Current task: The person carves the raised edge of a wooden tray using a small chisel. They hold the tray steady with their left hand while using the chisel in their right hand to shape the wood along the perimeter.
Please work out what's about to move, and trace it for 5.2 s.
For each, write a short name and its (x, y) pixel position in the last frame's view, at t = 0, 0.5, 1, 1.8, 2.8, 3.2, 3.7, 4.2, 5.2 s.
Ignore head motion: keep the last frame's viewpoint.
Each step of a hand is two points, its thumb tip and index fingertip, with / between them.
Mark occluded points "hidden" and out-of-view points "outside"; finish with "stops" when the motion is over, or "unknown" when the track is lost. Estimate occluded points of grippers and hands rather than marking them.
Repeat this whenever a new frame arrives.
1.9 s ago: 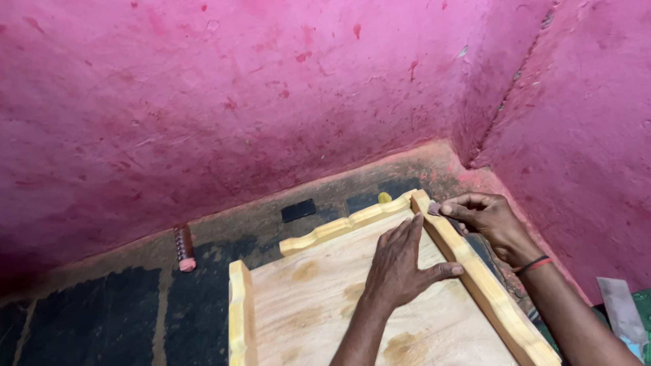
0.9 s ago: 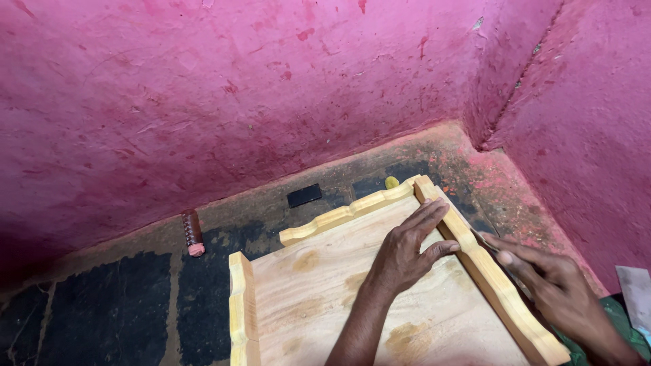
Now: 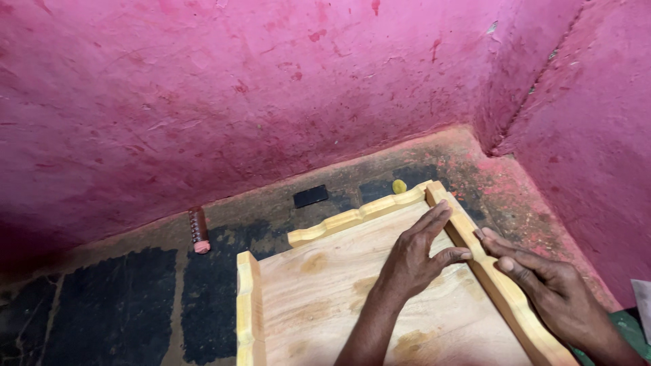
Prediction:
small flat metal chisel: (480, 238) (478, 228) (468, 217) (466, 214) (479, 236) (476, 235) (478, 235) (464, 213) (467, 203)
left hand: (469, 256)/(444, 208) (472, 258)/(447, 207) (471, 258)/(446, 207) (470, 259)/(447, 208) (469, 259)/(445, 207) (468, 259)/(444, 208) (470, 256)/(446, 203) (470, 259)/(448, 209) (439, 224)/(397, 183)
right hand: (496, 258)/(479, 234) (500, 257)/(487, 233) (488, 243)/(473, 220) (489, 244)/(476, 222) (499, 261)/(481, 229) (494, 256)/(480, 229) (491, 253)/(475, 224) (478, 234)/(464, 211) (487, 228)/(476, 206)

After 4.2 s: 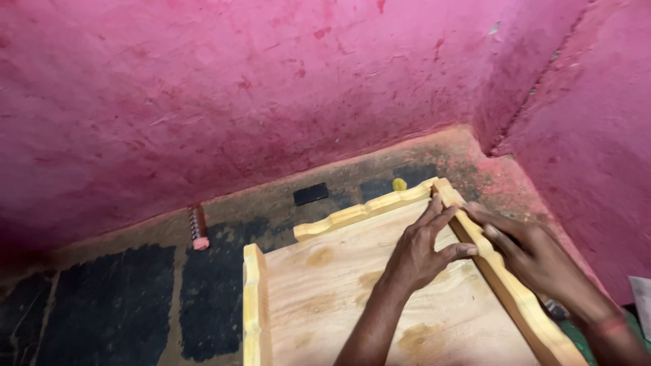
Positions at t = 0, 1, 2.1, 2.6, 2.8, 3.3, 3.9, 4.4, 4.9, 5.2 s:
wooden tray with scalloped edges: (388, 294) (381, 288) (389, 289) (389, 282) (388, 283) (384, 285) (387, 283) (382, 277) (377, 280) (368, 289)
small flat metal chisel: (470, 212) (471, 203) (478, 200) (463, 186) (445, 183) (448, 197) (455, 206) (477, 185) (476, 184) (483, 203)
left hand: (475, 258)/(452, 208) (443, 223)/(401, 182) (452, 227)/(395, 191) (452, 221)/(401, 195) (452, 221)/(401, 194) (452, 223)/(402, 194) (449, 220)/(402, 193) (433, 215)/(437, 168) (444, 190)/(445, 172) (457, 213)/(450, 190)
right hand: (484, 232)/(470, 211) (492, 227)/(480, 205) (496, 199)/(483, 185) (476, 185)/(470, 180) (462, 186)/(456, 177) (463, 191)/(456, 189) (469, 202)/(459, 208) (494, 188)/(482, 186) (493, 196)/(484, 200) (496, 206)/(493, 195)

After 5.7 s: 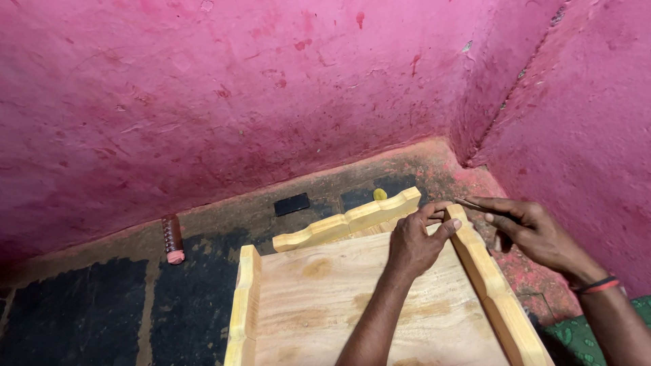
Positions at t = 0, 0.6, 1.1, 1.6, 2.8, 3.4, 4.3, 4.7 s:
small flat metal chisel: (472, 205) (464, 208) (457, 202) (463, 202) (462, 202) (459, 206) (460, 203) (450, 204)
right hand: (482, 216)/(467, 201) (497, 230)/(451, 201) (482, 220)/(458, 200) (478, 216)/(456, 196) (490, 222)/(454, 197) (489, 221)/(453, 201) (496, 217)/(450, 192) (481, 222)/(447, 209)

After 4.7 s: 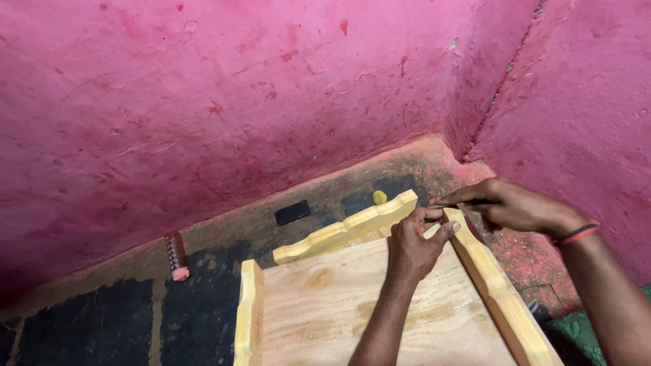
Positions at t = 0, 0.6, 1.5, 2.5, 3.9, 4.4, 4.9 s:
small flat metal chisel: (449, 204) (446, 207) (442, 215) (447, 195) (440, 219) (455, 188) (438, 221)
left hand: (460, 224)/(444, 215) (460, 223)/(446, 216) (461, 225)/(430, 218) stops
right hand: (481, 221)/(446, 210) (479, 208)/(443, 196) (476, 198)/(440, 206) (483, 186)/(436, 195) (472, 208)/(438, 210) (481, 188)/(446, 190) (463, 202)/(436, 211)

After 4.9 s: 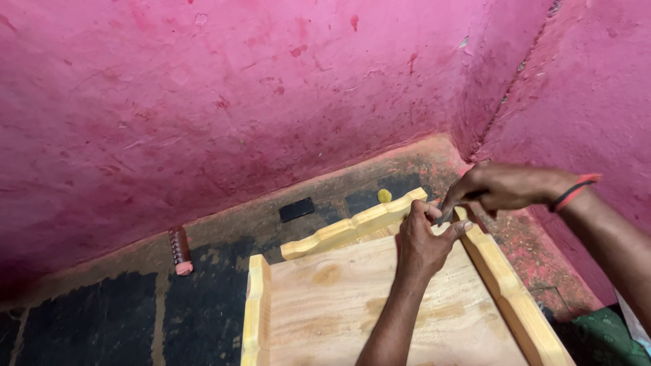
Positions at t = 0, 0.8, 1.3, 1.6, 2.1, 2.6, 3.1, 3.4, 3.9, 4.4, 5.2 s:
small flat metal chisel: (446, 216) (457, 200) (482, 212) (476, 218) (488, 189) (472, 186) (464, 199) (464, 196) (448, 204) (455, 197) (446, 205)
left hand: (472, 221)/(436, 209) (468, 217)/(433, 207) (443, 212)/(432, 203) (440, 210)/(429, 201) (461, 217)/(452, 203) (469, 220)/(440, 199) (473, 220)/(442, 192) (469, 220)/(437, 194) (473, 219)/(439, 192) (471, 219)/(435, 191) (467, 220)/(436, 194)
right hand: (472, 198)/(443, 206) (503, 197)/(466, 195) (514, 208)/(505, 205) (500, 214)/(498, 216) (500, 194)/(492, 184) (500, 190)/(465, 187) (495, 206)/(464, 192) (503, 196)/(462, 190) (473, 215)/(447, 205) (484, 208)/(460, 189) (486, 209)/(451, 197)

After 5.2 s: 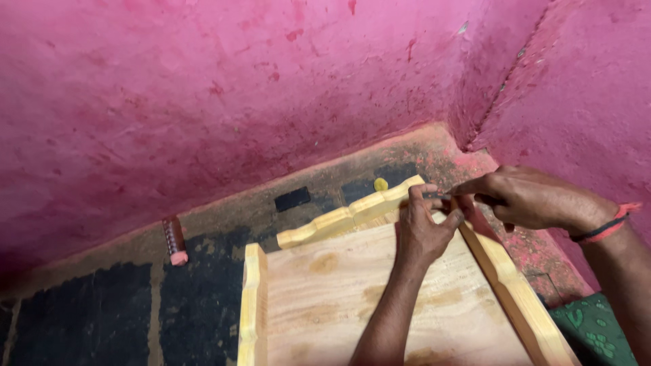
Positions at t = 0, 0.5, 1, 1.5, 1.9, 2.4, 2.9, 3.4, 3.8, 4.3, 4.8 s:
small flat metal chisel: (444, 196) (443, 194) (446, 189) (458, 184) (449, 190) (462, 182) (464, 186) (453, 188) (458, 187) (450, 192) (455, 185)
right hand: (484, 200)/(449, 188) (462, 197)/(429, 181) (479, 203)/(450, 183) (494, 190)/(446, 171) (487, 189)/(434, 182) (501, 187)/(457, 184) (497, 189)/(453, 175) (483, 199)/(446, 185) (497, 190)/(450, 174) (489, 203)/(445, 186) (476, 199)/(444, 181)

